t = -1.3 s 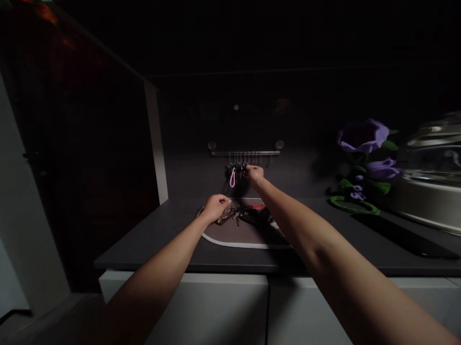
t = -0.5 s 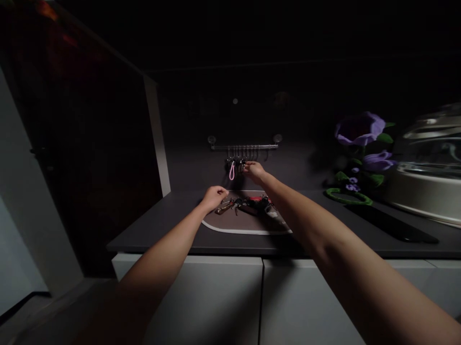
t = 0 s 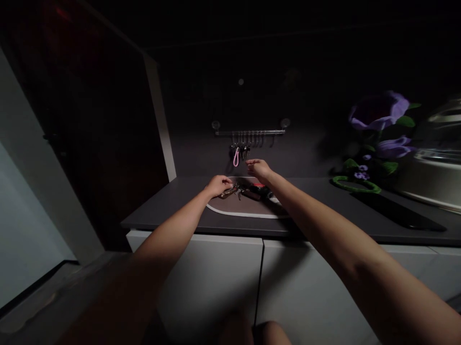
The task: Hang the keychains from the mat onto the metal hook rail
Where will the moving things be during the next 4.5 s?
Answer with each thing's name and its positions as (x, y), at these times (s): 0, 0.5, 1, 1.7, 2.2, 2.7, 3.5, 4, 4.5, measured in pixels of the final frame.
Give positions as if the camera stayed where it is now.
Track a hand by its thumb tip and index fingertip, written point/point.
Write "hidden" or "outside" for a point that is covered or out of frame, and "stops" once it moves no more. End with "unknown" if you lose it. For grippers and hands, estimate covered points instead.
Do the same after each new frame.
keychain with long bronze fob: (230, 192) (230, 192) (231, 190) (228, 189) (228, 187) (233, 185) (235, 186) (246, 171) (252, 155)
left hand: (233, 186)/(233, 185) (232, 188)/(232, 188) (228, 182)/(230, 185) (225, 171)/(227, 174) (224, 168)/(226, 171) (232, 170)/(232, 169) (235, 171)/(233, 171) (234, 172)/(234, 172) (235, 175)/(234, 177)
right hand: (248, 167)/(245, 163) (246, 180)/(239, 179) (243, 181)/(237, 180) (238, 178)/(235, 176) (235, 175)/(237, 176) (240, 166)/(240, 169) (237, 172)/(238, 173) (251, 159)/(253, 161) (257, 143)/(259, 144)

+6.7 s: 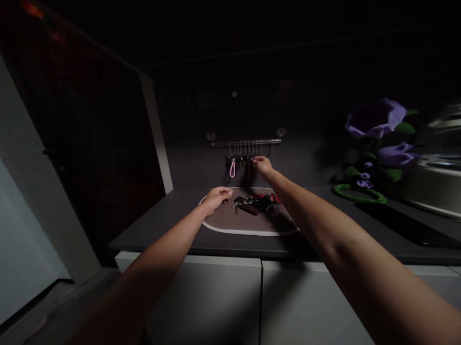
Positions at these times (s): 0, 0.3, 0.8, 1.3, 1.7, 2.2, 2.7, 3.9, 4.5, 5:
keychain with brown leather fob: (246, 206) (246, 206) (246, 206) (246, 206) (244, 202) (244, 201) (243, 202) (244, 197) (244, 197) (255, 171)
left hand: (234, 193)/(233, 192) (236, 195)/(236, 193) (242, 197)/(239, 201) (238, 190)/(237, 192) (234, 180)/(235, 183) (235, 178)/(234, 180) (240, 182)/(238, 182) (243, 186)/(245, 182) (244, 181)/(242, 180) (240, 184)/(241, 188)

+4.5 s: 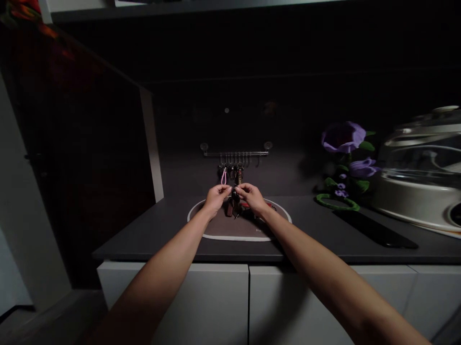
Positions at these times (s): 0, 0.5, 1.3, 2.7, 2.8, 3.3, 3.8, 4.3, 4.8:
keychain with brown leather fob: (232, 203) (243, 179) stops
metal key bunch with silver tag: hidden (238, 212) (238, 212) (238, 212) (238, 212) (238, 212) (236, 211) (234, 203) (232, 201)
left hand: (233, 188)/(232, 188) (229, 192)/(230, 196) (230, 194)/(231, 198) (233, 199)/(235, 200) (234, 201)/(236, 202) (235, 209)/(235, 211) (232, 202)/(233, 204) (228, 194)/(228, 194) (227, 190)/(226, 191)
right hand: (235, 188)/(237, 189) (245, 163)/(246, 168) (244, 160)/(244, 163) (245, 174)/(246, 169) (244, 178)/(244, 174) (246, 196)/(242, 194) (242, 197)/(238, 196) (239, 196)/(236, 193) (235, 197)/(236, 196)

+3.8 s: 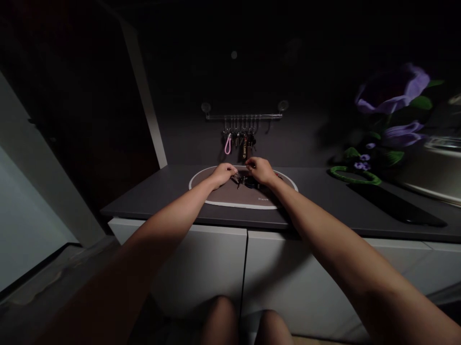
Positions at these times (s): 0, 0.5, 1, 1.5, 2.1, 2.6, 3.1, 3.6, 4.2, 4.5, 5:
metal key bunch with silver tag: (240, 180) (239, 172) (236, 170) (239, 171) (243, 167) (247, 165) (257, 140) (256, 137) (257, 140) stops
left hand: (237, 171)/(238, 173) (233, 162)/(233, 162) (232, 157)/(231, 159) (231, 155)/(231, 156) (242, 166)/(240, 166) (241, 166)/(240, 171) stops
right hand: (248, 166)/(244, 165) (245, 164)/(241, 161) (241, 165)/(241, 165) (243, 161)/(245, 162) (247, 154)/(248, 156) (252, 149)/(254, 153) (260, 124)/(261, 130) (259, 120)/(258, 127) (260, 127)/(260, 131) (260, 130)/(260, 132) (259, 137)/(260, 134)

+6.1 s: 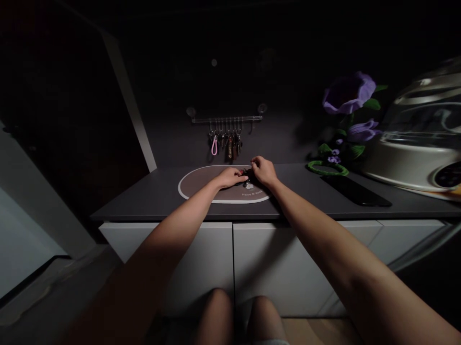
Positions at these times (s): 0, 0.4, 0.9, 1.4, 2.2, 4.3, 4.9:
keychain with black car fob: (248, 176) (243, 177) (237, 168) (233, 164) (240, 168) (245, 142) (244, 143)
left hand: (249, 179)/(242, 183) (243, 181)/(244, 178) (234, 170)/(235, 158) (232, 161)/(230, 152) (231, 156)/(231, 158) (232, 158)/(236, 164) (231, 158)/(234, 164)
right hand: (253, 163)/(249, 161) (251, 163)/(248, 161) (249, 163)/(246, 160) (243, 163)/(242, 165) (248, 153)/(247, 157) (250, 122)/(249, 128) (249, 127)/(249, 131)

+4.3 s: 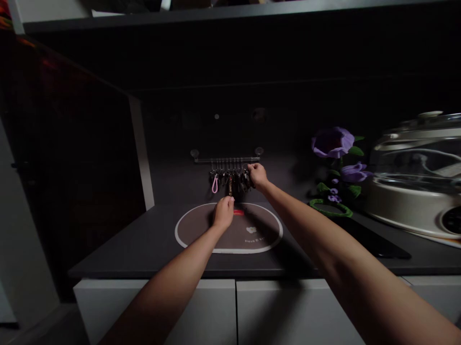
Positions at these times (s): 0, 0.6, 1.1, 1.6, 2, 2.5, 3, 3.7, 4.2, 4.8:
left hand: (232, 198)/(236, 204) (230, 198)/(234, 203) (228, 198)/(232, 203) (228, 199)/(230, 203) (232, 206)/(234, 207) (233, 209)/(236, 209) (232, 209)/(235, 208) (236, 202)/(237, 204) (233, 197)/(234, 199) (236, 198)/(237, 199)
right hand: (248, 164)/(247, 168) (247, 167)/(247, 170) (247, 170)/(245, 171) (248, 179)/(246, 176) (249, 207)/(246, 203) (245, 210)/(243, 209) (245, 210)/(243, 209) (238, 201)/(236, 199) (237, 198)/(238, 198) (239, 197)/(242, 197)

